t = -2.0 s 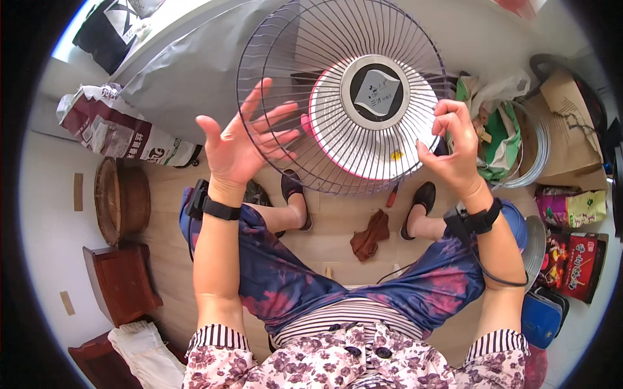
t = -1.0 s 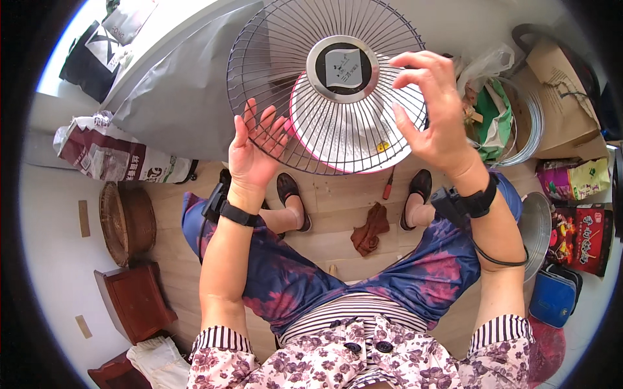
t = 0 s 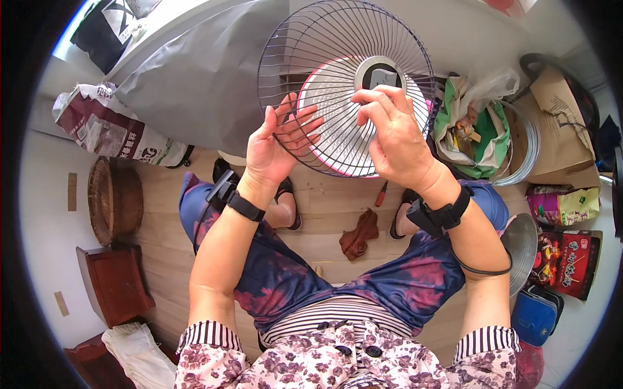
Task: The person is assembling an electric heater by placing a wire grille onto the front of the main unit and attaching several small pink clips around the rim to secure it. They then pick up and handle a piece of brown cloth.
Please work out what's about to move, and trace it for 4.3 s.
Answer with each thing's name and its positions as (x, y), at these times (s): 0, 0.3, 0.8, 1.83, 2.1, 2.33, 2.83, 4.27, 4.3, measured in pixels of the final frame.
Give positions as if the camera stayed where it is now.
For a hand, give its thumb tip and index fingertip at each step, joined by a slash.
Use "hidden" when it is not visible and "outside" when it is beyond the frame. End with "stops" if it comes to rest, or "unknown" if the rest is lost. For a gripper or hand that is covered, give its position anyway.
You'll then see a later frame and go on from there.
round wire heater grille: (354, 86) (350, 86) (355, 85) (364, 110) (373, 124) (377, 136) (373, 138) (363, 172) (363, 172)
left hand: (263, 105)/(294, 93) (262, 104)/(292, 92) (262, 106)/(290, 96) (264, 117)/(292, 112) (269, 123)/(299, 124) (278, 127)/(308, 133) (284, 132)/(316, 139) (315, 155)/(338, 165) (316, 155)/(338, 166)
right hand: (381, 133)/(366, 117) (383, 135)/(368, 121) (378, 143)/(364, 127) (412, 99)/(424, 97) (419, 102)/(428, 95) (404, 113)/(409, 100) (401, 115)/(405, 102) (383, 111)/(390, 110) (384, 111)/(391, 111)

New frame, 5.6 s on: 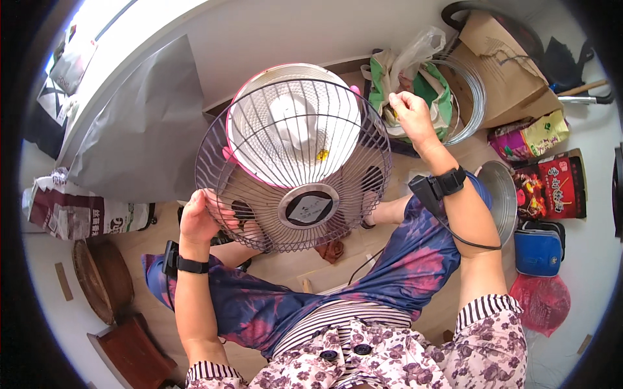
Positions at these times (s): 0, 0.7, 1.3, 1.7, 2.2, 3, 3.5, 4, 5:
round wire heater grille: (298, 175) (283, 164) (276, 158) (286, 158) (285, 160) (286, 161) (285, 159) (283, 154) (266, 146)
left hand: (195, 188)/(213, 196) (178, 183)/(194, 186) (186, 173)/(208, 164) (201, 169)/(222, 162) (203, 168)/(224, 164) (195, 167)/(225, 163) (202, 168)/(222, 160) (198, 166)/(219, 160) (187, 171)/(200, 170)
right hand: (391, 92)/(393, 104) (365, 148)/(371, 151) (363, 116)/(356, 124) (357, 131)/(358, 126) (355, 130)/(357, 128) (357, 129)/(358, 127) (355, 126)/(355, 126) (354, 122)/(354, 121) (321, 201)/(315, 196)

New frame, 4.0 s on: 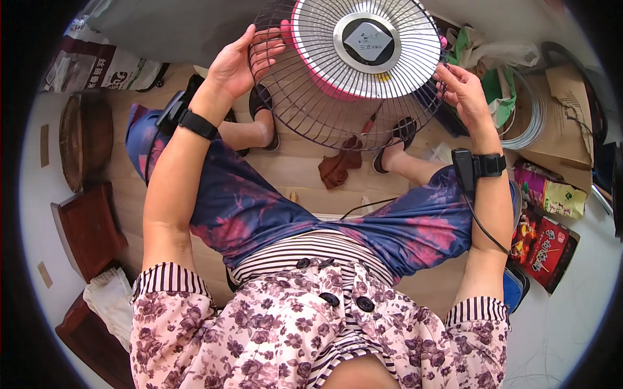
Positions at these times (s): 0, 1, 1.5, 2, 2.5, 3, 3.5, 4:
round wire heater grille: (354, 53) (351, 33) (346, 34) (335, 27) (336, 29) (348, 27) (333, 44) (336, 42)
left hand: (251, 24)/(278, 28) (236, 24)/(254, 27) (234, 25)/(251, 29) (221, 28)/(239, 28) (220, 30)/(235, 31) (227, 26)/(233, 37) (231, 36)/(247, 45) (236, 33)/(238, 45)
right hand: (439, 66)/(434, 66) (382, 116)/(383, 107) (388, 103)/(395, 99) (412, 110)/(422, 112) (412, 105)/(422, 99) (467, 64)/(453, 55) (416, 84)/(422, 77) (420, 77)/(421, 70)

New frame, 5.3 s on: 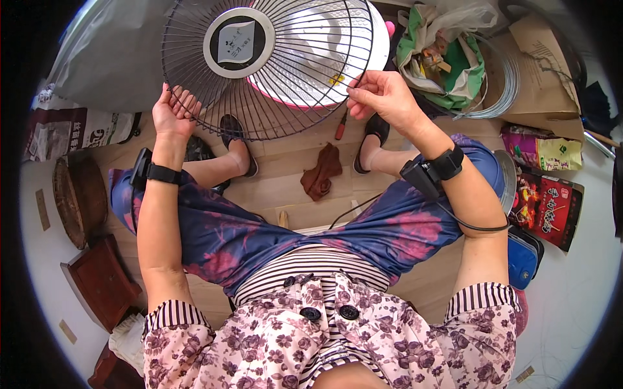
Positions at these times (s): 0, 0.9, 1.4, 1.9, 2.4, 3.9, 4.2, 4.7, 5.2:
round wire heater grille: (260, 47) (257, 43) (263, 46) (265, 53) (264, 52) (255, 42) (267, 52) (287, 48) (289, 48)
left hand: (168, 78)/(169, 102) (167, 82)/(170, 98) (166, 76)/(171, 96) (164, 76)/(178, 71) (158, 71)/(170, 90) (155, 74)/(172, 93) (162, 73)/(179, 91) (173, 63)/(192, 83) (177, 61)/(196, 87)
right hand: (349, 89)/(348, 89) (371, 75)/(366, 74) (357, 85)/(356, 89) (362, 84)/(361, 92) (367, 82)/(364, 89) (356, 79)/(351, 88) (358, 99)/(361, 107) (319, 82)/(311, 70) (272, 91)/(265, 64)

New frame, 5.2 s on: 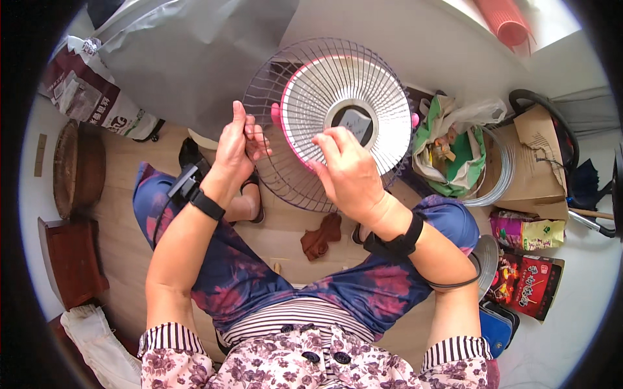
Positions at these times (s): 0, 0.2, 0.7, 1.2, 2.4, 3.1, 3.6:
round wire heater grille: (336, 124) (336, 124) (336, 130) (339, 157) (331, 174) (324, 147) (324, 146)
left hand: (235, 97)/(245, 129) (235, 97)/(246, 129) (238, 99)/(245, 132) (239, 109)/(240, 145) (251, 122)/(252, 144) (233, 110)/(233, 138) (238, 115)/(239, 135)
right hand: (317, 161)/(319, 137) (317, 165)/(318, 140) (341, 163)/(338, 127) (429, 115)/(414, 126) (411, 139)/(399, 142) (412, 137)/(395, 149) (384, 154)/(392, 144)

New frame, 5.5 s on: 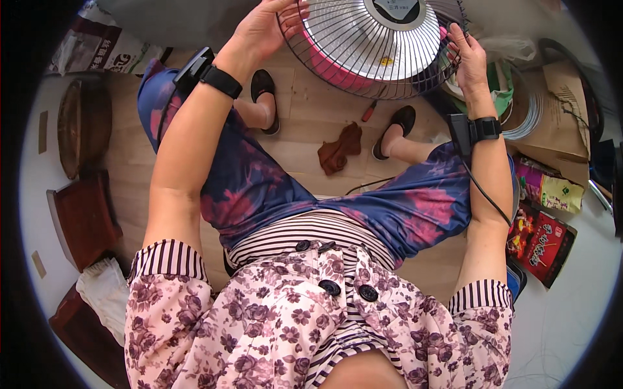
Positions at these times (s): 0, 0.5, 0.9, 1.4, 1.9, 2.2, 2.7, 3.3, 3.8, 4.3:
round wire heater grille: (380, 29) (385, 42) (390, 29) (348, 40) (363, 42) (364, 40) (364, 40) (366, 40) (368, 40) (374, 46)
left hand: outside outside outside outside outside/(202, 2) outside/(205, 4) outside/(211, 1) outside/(213, 5) outside/(218, 6) outside
right hand: (454, 26)/(450, 27) (484, 40)/(463, 37) (396, 115)/(399, 122) (359, 109)/(360, 109) (353, 128)/(355, 127) (357, 133)/(357, 132) stops

